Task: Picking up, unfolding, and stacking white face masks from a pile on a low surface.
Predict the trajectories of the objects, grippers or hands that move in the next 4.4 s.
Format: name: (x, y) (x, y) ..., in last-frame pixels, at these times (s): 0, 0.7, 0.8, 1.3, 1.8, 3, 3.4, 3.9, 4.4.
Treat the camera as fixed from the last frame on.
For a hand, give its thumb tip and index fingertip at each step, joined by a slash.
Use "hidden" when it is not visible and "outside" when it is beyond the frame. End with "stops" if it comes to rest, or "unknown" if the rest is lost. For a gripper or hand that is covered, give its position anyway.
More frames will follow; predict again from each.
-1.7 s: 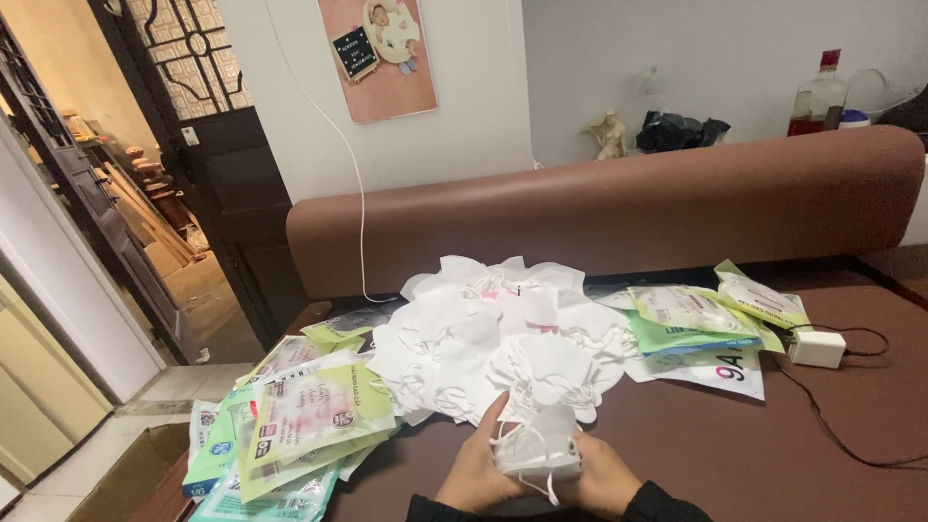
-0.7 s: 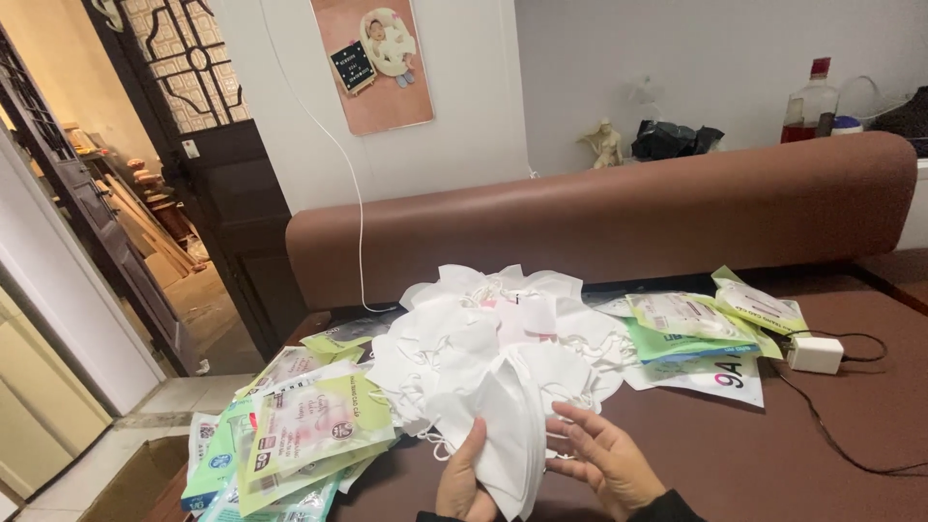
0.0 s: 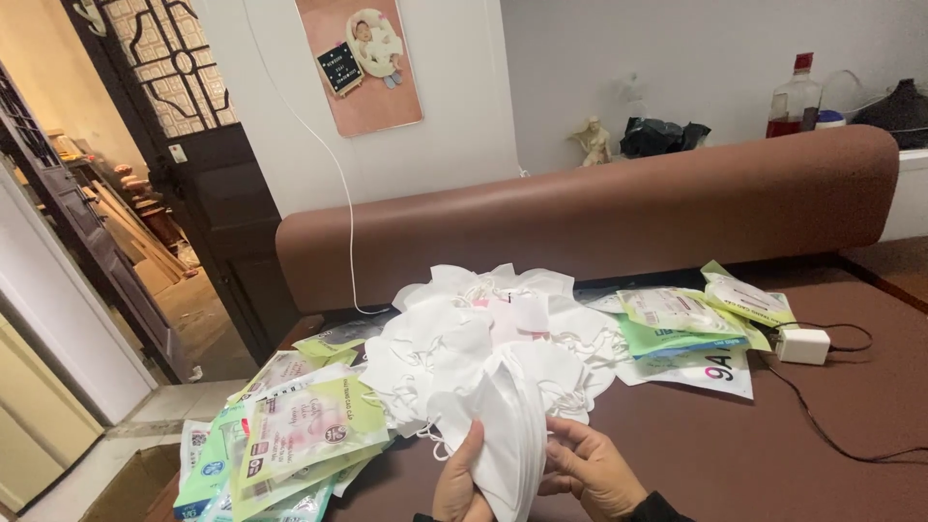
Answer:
right hand: (549, 446)/(535, 426) (552, 443)/(541, 436) (548, 449)/(546, 419) (553, 445)/(542, 429) (547, 449)/(542, 426) (549, 456)/(552, 400) (548, 456)/(545, 418) stops

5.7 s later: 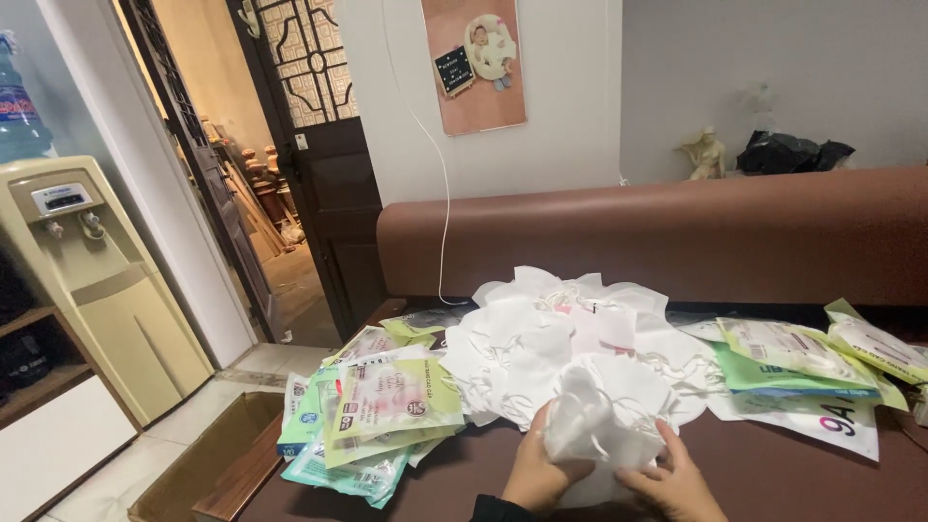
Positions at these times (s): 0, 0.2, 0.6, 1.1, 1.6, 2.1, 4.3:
stack of folded white face masks: (597, 432) (606, 435) (630, 431) (627, 440) (646, 442) (695, 438) hidden
light green mask pouch: (392, 403) (392, 403) (383, 370) (380, 368) (450, 367) (540, 457) (633, 501)
left hand: (583, 470)/(564, 401) (590, 466)/(573, 408) (451, 404)/(440, 402) (401, 394)/(387, 402) (466, 385)/(451, 363) (570, 483)/(572, 475) (621, 501)/(605, 490)
right hand: (625, 473)/(657, 425) (617, 470)/(613, 486) (651, 454)/(648, 445) (645, 459)/(640, 445) (666, 450)/(659, 443) (718, 443)/(719, 442) (628, 488)/(629, 503)

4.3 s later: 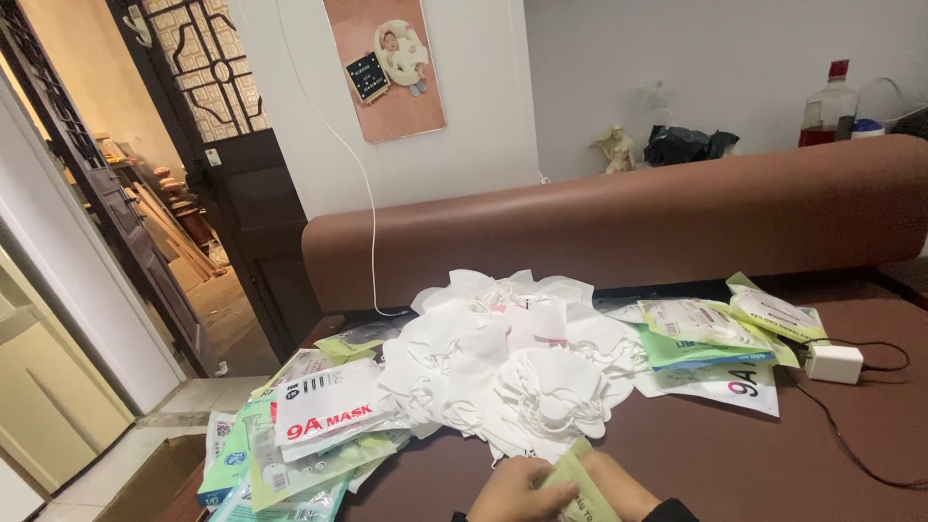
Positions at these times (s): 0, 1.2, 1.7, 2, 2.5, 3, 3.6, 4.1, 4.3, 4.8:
light green mask pouch: (577, 490) (590, 449) (677, 431) (698, 413) stops
left hand: (566, 492)/(551, 483) (556, 493)/(559, 467) (515, 452)/(514, 449) (483, 424)/(486, 425) (467, 411)/(471, 410) (479, 421)/(482, 413) (476, 425)/(484, 420) (475, 430)/(477, 414) (468, 437)/(453, 386) (465, 409)/(484, 422)
right hand: (574, 477)/(576, 492) (614, 425)/(610, 423) (699, 397)/(711, 405) (726, 362)/(765, 343) (566, 403)/(568, 397) (507, 455)/(503, 432) (550, 407)/(547, 395) (520, 438)/(514, 418) (555, 412)/(552, 387) (549, 400)/(545, 392)

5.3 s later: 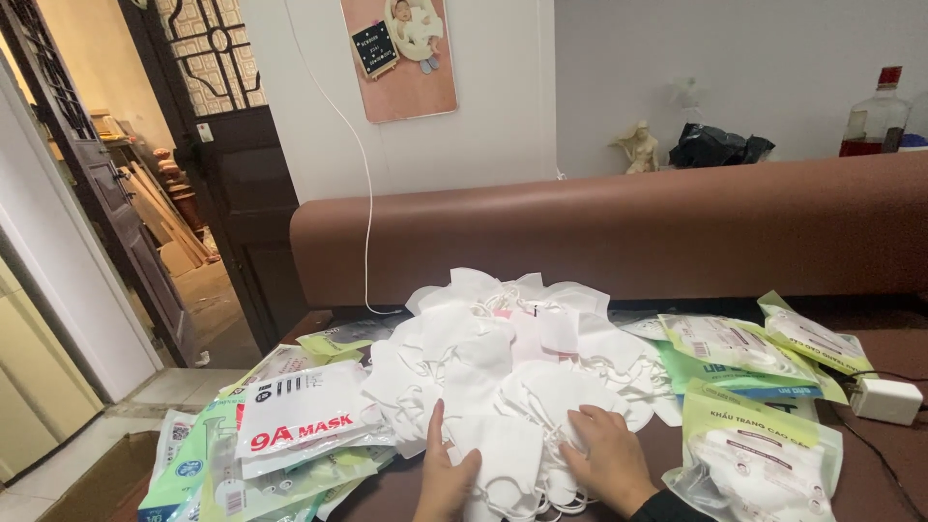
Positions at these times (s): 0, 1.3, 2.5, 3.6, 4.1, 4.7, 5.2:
loose stack of white face masks: (496, 458) (502, 453) (497, 450) (501, 443) (524, 466) (497, 446) (494, 447)
white face mask: hidden hidden hidden hidden hidden (570, 407) (579, 388)
left hand: (472, 461)/(447, 408) (465, 446)/(476, 433) (468, 440)/(476, 435) (469, 432)/(461, 398) (497, 431)/(504, 429) (471, 424)/(478, 421) (469, 426)/(470, 429)
right hand: (565, 445)/(570, 414) (564, 431)/(574, 408) (588, 444)/(610, 404) (592, 435)/(601, 423) (544, 419)/(538, 420) (579, 423)/(621, 383) (614, 378)/(613, 371)

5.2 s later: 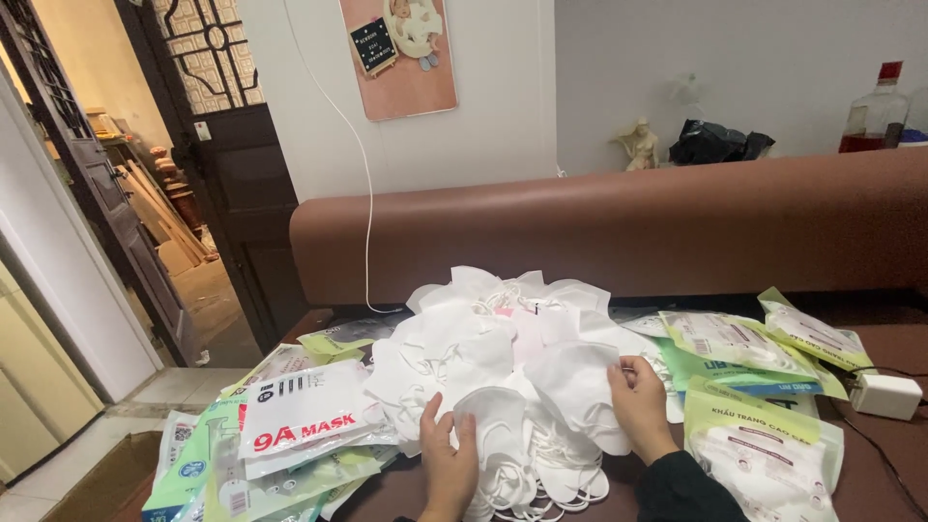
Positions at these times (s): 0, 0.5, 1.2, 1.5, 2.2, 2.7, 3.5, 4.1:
loose stack of white face masks: (493, 442) (512, 441) (502, 439) (498, 436) (500, 441) (506, 449) (510, 439) (501, 442)
white face mask: (577, 383) (518, 415) (502, 420) hidden hidden hidden hidden hidden
white face mask: hidden hidden hidden (569, 404) (567, 360) (584, 330) (510, 409) hidden
left hand: (468, 421)/(469, 425) (470, 418)/(489, 411) (477, 423)/(461, 400) (469, 433)/(421, 383) (462, 438)/(477, 418) (457, 413)/(483, 428) (451, 413)/(480, 418) (476, 440)/(462, 391)
right hand: (612, 373)/(612, 366) (548, 403)/(540, 403) (537, 401)/(527, 416) (583, 411)/(602, 394) (592, 374)/(582, 370) (594, 363)/(586, 358) (541, 406)/(532, 404) (566, 428)/(586, 404)

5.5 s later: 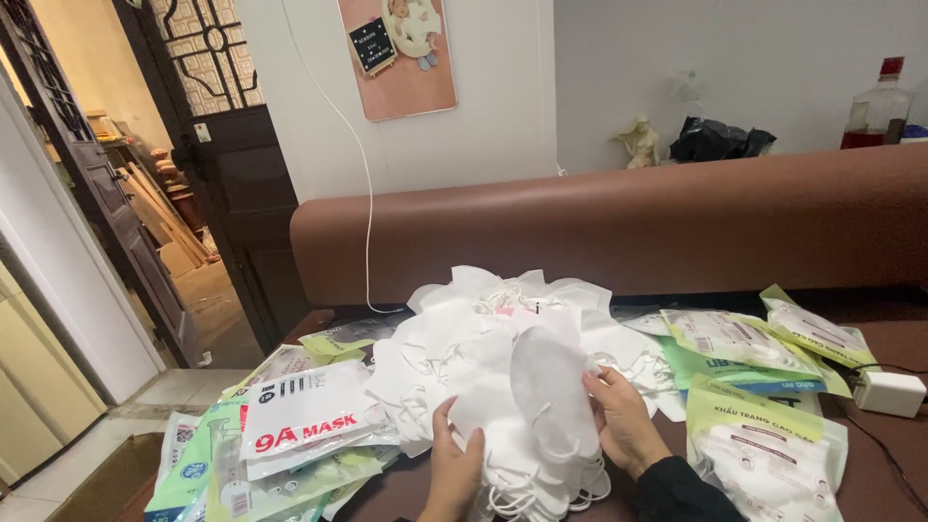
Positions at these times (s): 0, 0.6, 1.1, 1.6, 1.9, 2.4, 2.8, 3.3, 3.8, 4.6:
white face mask: (551, 389) (494, 429) hidden hidden hidden hidden hidden hidden hidden hidden
white face mask: hidden (552, 393) (554, 390) (556, 370) (503, 420) hidden hidden hidden hidden hidden
white face mask: hidden hidden hidden hidden hidden (565, 405) (575, 352) (511, 406) (509, 395) (493, 415)
left hand: (477, 438)/(459, 397) (463, 426)/(474, 425) (464, 427)/(474, 426) (458, 425)/(475, 428) (455, 413)/(479, 416) (460, 423)/(469, 425) (457, 423)/(467, 425) (460, 421)/(477, 418) (457, 421)/(442, 399) (462, 436)/(470, 414)
right hand: (585, 380)/(576, 370) (570, 399)/(571, 385) (586, 403)/(586, 401) (578, 383)/(574, 372) (530, 426)/(525, 428) (562, 435)/(590, 399) (594, 377)/(584, 373) (539, 418)/(531, 436) (548, 405)/(538, 419) (563, 431)/(591, 402)

